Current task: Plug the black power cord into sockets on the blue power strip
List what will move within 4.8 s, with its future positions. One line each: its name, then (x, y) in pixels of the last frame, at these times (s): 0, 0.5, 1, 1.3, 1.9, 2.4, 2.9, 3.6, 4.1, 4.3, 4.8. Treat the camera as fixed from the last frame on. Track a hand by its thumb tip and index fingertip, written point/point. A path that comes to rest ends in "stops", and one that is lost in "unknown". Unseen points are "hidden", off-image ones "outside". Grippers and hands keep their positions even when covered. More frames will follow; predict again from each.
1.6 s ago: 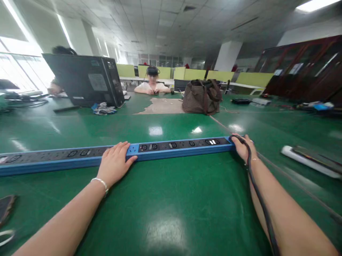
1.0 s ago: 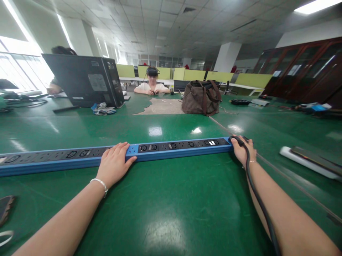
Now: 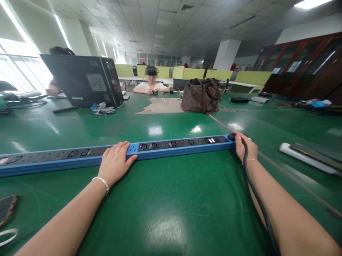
black power cord with plug: (250, 181) (247, 180) (259, 179) (248, 179) (243, 181) (242, 180) (241, 179) (241, 180) (250, 180) (231, 181) (224, 180)
right hand: (238, 137)/(235, 133) (236, 138)/(236, 133) (245, 134)/(242, 133) (232, 134)/(232, 131) (226, 138)/(226, 133) (226, 138)/(226, 133) (225, 138)/(226, 135) (226, 138)/(224, 136) (231, 131)/(229, 130) (209, 134)/(210, 129) (204, 136)/(203, 132)

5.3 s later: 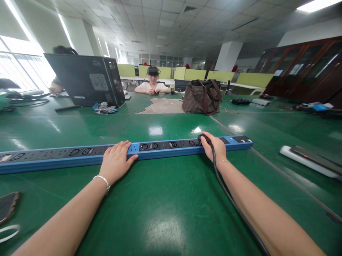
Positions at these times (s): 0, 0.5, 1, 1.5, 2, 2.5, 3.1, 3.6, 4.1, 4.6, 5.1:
black power cord with plug: (221, 181) (221, 181) (220, 182) (216, 182) (214, 182) (214, 181) (216, 183) (218, 180) (204, 182) (177, 182) (174, 182)
right hand: (202, 138)/(202, 133) (202, 138)/(201, 134) (202, 139)/(201, 135) (202, 142)/(201, 137) (202, 143)/(201, 137) (201, 143)/(202, 136) (201, 143)/(201, 138) (203, 140)/(202, 136) (184, 143)/(183, 135) (165, 141)/(166, 136) (163, 143)/(165, 139)

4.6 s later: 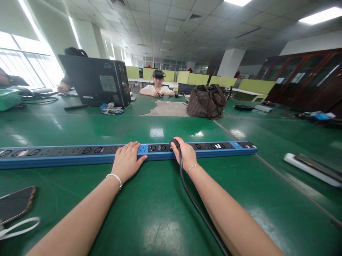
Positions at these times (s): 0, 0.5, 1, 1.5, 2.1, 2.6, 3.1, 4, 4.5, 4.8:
black power cord with plug: (184, 183) (181, 184) (178, 185) (177, 184) (178, 186) (179, 188) (179, 187) (180, 187) (194, 179) (167, 188)
right hand: (173, 143)/(174, 139) (171, 146)/(172, 142) (171, 148)/(171, 142) (171, 149)/(170, 142) (172, 151)/(171, 141) (172, 150)/(170, 143) (172, 150)/(170, 143) (172, 148)/(172, 142) (182, 138)/(183, 130) (155, 147)/(154, 140)

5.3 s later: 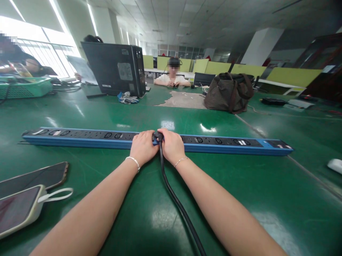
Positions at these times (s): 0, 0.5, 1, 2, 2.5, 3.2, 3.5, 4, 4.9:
black power cord with plug: (165, 179) (157, 181) (157, 179) (201, 179) (197, 180) (192, 181) (193, 181) (193, 182) (192, 180)
right hand: (162, 137)/(157, 132) (160, 140)/(157, 135) (159, 141)/(156, 133) (195, 133)/(194, 127) (193, 137)/(190, 131) (189, 138)/(186, 132) stops

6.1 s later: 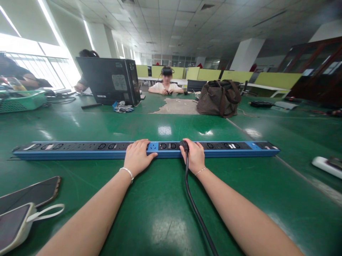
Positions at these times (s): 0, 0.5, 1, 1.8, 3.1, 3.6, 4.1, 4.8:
black power cord with plug: (187, 185) (246, 187) (238, 187) (239, 191) (275, 197) (271, 196) (278, 208) (272, 205)
right hand: (183, 143)/(184, 138) (226, 140)/(224, 136) (222, 141)/(220, 137) (220, 144)/(218, 140) (252, 143)/(248, 140) (246, 145)/(244, 142) stops

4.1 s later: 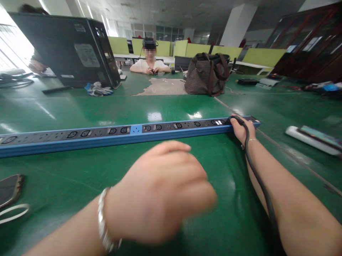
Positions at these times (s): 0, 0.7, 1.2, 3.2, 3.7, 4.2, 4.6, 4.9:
black power cord with plug: (255, 173) (251, 171) (266, 163) (258, 166) (256, 163) (260, 161) (257, 162) (252, 162)
left hand: (164, 223)/(165, 203) (150, 141)/(148, 128) (149, 141)/(148, 128) stops
right hand: (233, 120)/(231, 117) (233, 119)/(231, 117) (255, 112)/(249, 110) (240, 119)/(240, 116) (241, 119)/(239, 116) (252, 115)/(246, 114) (241, 115)/(240, 112) (236, 116)/(234, 113)

